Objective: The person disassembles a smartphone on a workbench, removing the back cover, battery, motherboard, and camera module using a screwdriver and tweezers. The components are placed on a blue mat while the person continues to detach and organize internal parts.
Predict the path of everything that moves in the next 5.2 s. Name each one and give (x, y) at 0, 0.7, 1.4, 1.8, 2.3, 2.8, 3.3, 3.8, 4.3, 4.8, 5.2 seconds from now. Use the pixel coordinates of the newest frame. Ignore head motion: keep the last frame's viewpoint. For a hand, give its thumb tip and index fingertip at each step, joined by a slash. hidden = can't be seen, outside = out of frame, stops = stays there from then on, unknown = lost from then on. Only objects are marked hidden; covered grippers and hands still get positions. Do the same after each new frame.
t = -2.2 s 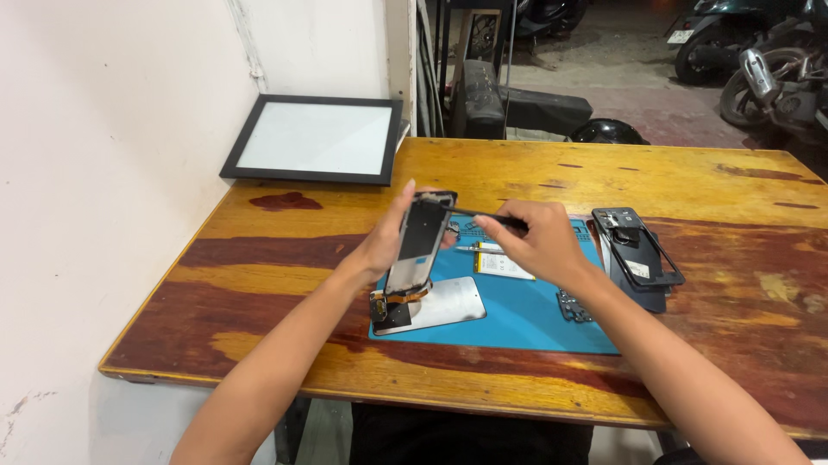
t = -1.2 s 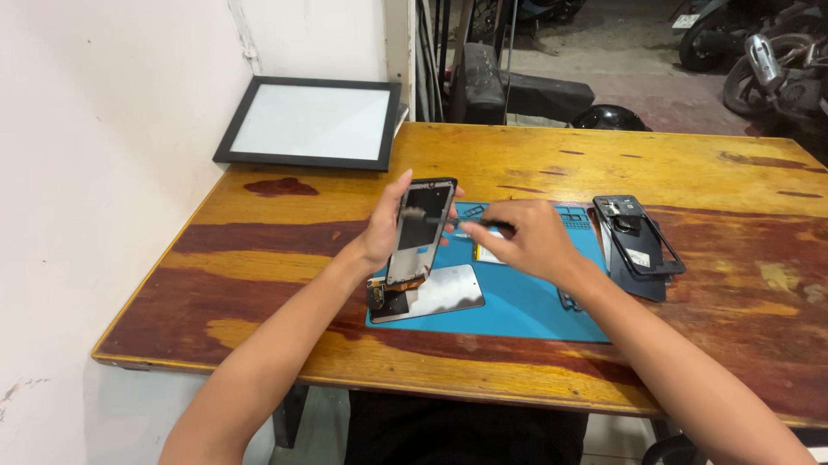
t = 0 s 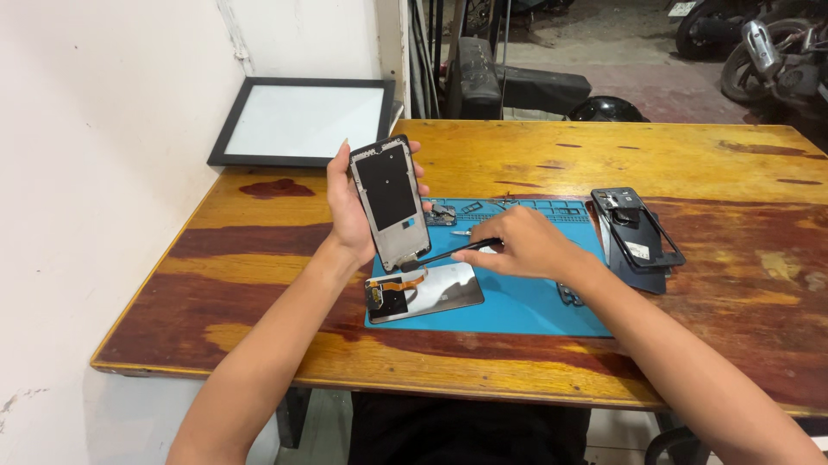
phone midframe chassis: (391, 203) (392, 202) (395, 205) (401, 209) (408, 217) (414, 222) (421, 233) (420, 240) (407, 225) (428, 243) (426, 239)
black cleaning brush: (449, 253) (442, 257) (447, 250) (436, 264) (438, 265) (441, 238) (448, 238) (444, 235) (474, 204) (458, 215) (457, 227)
left hand: (342, 144)/(418, 145) (340, 141)/(418, 144) (345, 143)/(417, 163) (354, 146)/(424, 164) (376, 151)/(441, 167) (386, 158)/(448, 180) (394, 165)/(460, 190) (371, 168)/(452, 177) (374, 155)/(434, 162) (404, 172)/(462, 189) (401, 169)/(457, 192)
right hand: (457, 262)/(473, 255) (451, 267)/(467, 253) (456, 257)/(475, 245) (441, 275)/(463, 262) (444, 272)/(464, 257) (453, 245)/(471, 231) (457, 249)/(474, 240) (455, 246)/(469, 253) (484, 213)/(512, 216) (470, 224)/(493, 224) (466, 240)/(490, 238)

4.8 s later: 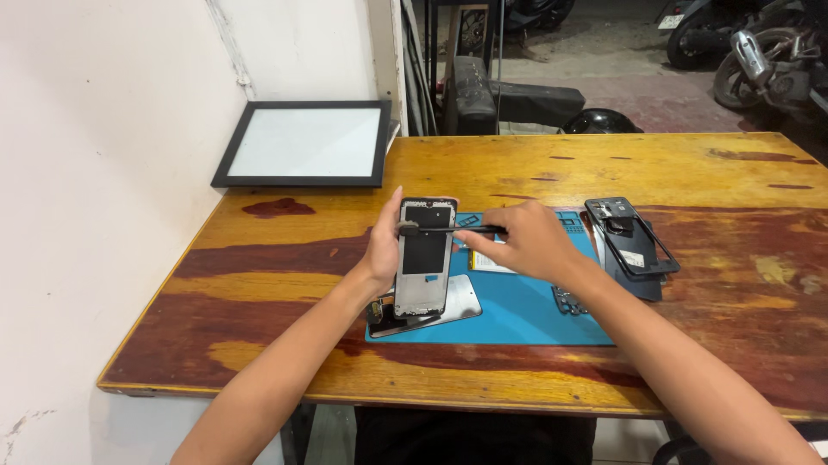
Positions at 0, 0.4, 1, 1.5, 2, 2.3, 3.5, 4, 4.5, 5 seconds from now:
phone midframe chassis: (424, 257) (422, 253) (382, 212) (380, 217) (376, 216) (383, 222) (403, 217) (410, 212) (408, 211) (353, 185)
black cleaning brush: (453, 229) (448, 242) (464, 244) (468, 241) (473, 237) stops
silver screwdriver: (524, 240) (524, 240) (524, 240) (524, 240) (524, 240) (522, 229) (517, 203) (510, 204) stops
left hand: (399, 189)/(455, 204) (396, 186)/(451, 207) (321, 170)/(377, 179) (341, 158)/(394, 171) (340, 155)/(391, 169) (366, 159)/(395, 184) (402, 182)/(395, 189) (425, 211)/(403, 184) (416, 199)/(405, 183) (356, 169)/(340, 155)
right hand: (464, 237)/(487, 236) (461, 253)/(485, 250) (485, 248)/(505, 243) (457, 337)/(442, 276) (463, 316)/(458, 268) (500, 274)/(506, 245) (496, 281)/(505, 243) (497, 281)/(505, 243) (497, 282)/(504, 243) (483, 279)/(483, 244)

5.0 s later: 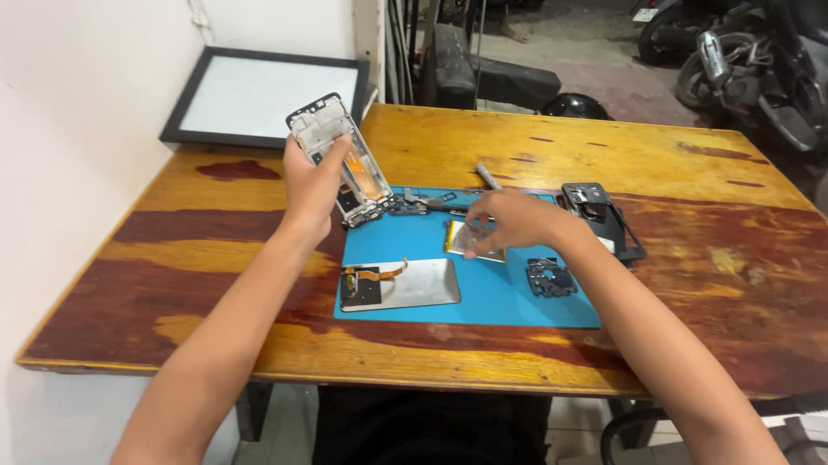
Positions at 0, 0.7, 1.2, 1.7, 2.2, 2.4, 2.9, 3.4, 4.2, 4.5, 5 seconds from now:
phone midframe chassis: (342, 158) (345, 170) (360, 180) (371, 189) (391, 209) (400, 216) (418, 228) (419, 226) (402, 221) (408, 228) (407, 228)
phone motherboard: (409, 204) (413, 216) (421, 217) (434, 192) (450, 163) (455, 149) (457, 166) (479, 124) (487, 167) (478, 173) (471, 147)
left hand: (346, 140)/(329, 124) (350, 148)/(341, 136) (368, 162)/(361, 148) (383, 172)/(375, 157) (406, 186)/(407, 170) (422, 203)/(418, 179) (441, 215)/(431, 180) (441, 216)/(435, 184) (429, 205)/(420, 174) (437, 218)/(432, 159) (428, 205)/(433, 195)
right hand: (471, 261)/(473, 226) (418, 225)/(407, 194) (417, 239)/(416, 211) (431, 190)/(443, 185) (445, 154)/(457, 155) (448, 138)/(462, 139) (436, 151)/(445, 150) (467, 105)/(468, 113) (481, 203)/(448, 188) (472, 206)/(462, 202) (446, 195)/(455, 152)

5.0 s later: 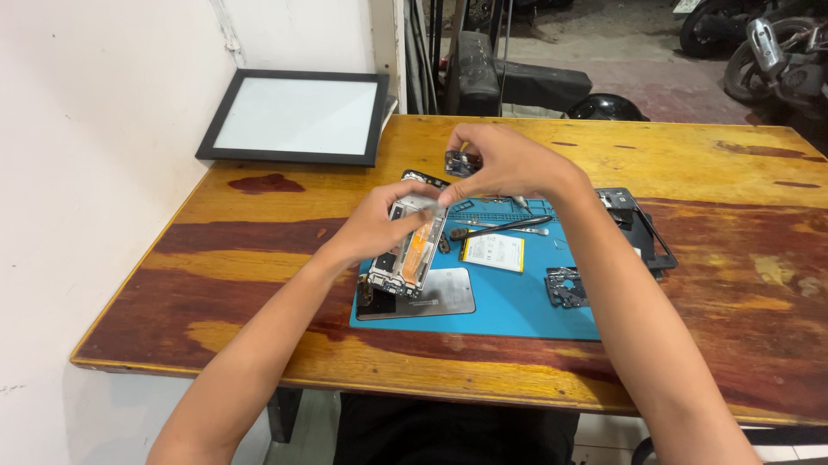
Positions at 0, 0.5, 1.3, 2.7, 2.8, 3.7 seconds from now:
phone midframe chassis: (409, 238) (407, 241) (436, 250) (361, 169) (364, 171) (371, 181)
display panel with orange flex cable: (417, 298) (417, 298) (417, 298) (416, 307) (415, 305) (540, 194)
phone motherboard: (463, 163) (428, 182) (431, 187) (318, 138) (320, 138) (335, 145)
left hand: (430, 215)/(435, 204) (418, 184)/(433, 185) (429, 188)/(425, 193) (317, 139)/(325, 135) (319, 140)/(327, 137) (332, 148)/(339, 142)
right hand: (446, 205)/(457, 161) (434, 176)/(423, 151) (463, 214)/(474, 189) (422, 333)/(432, 277) (420, 333)/(434, 290) (535, 217)/(565, 193)

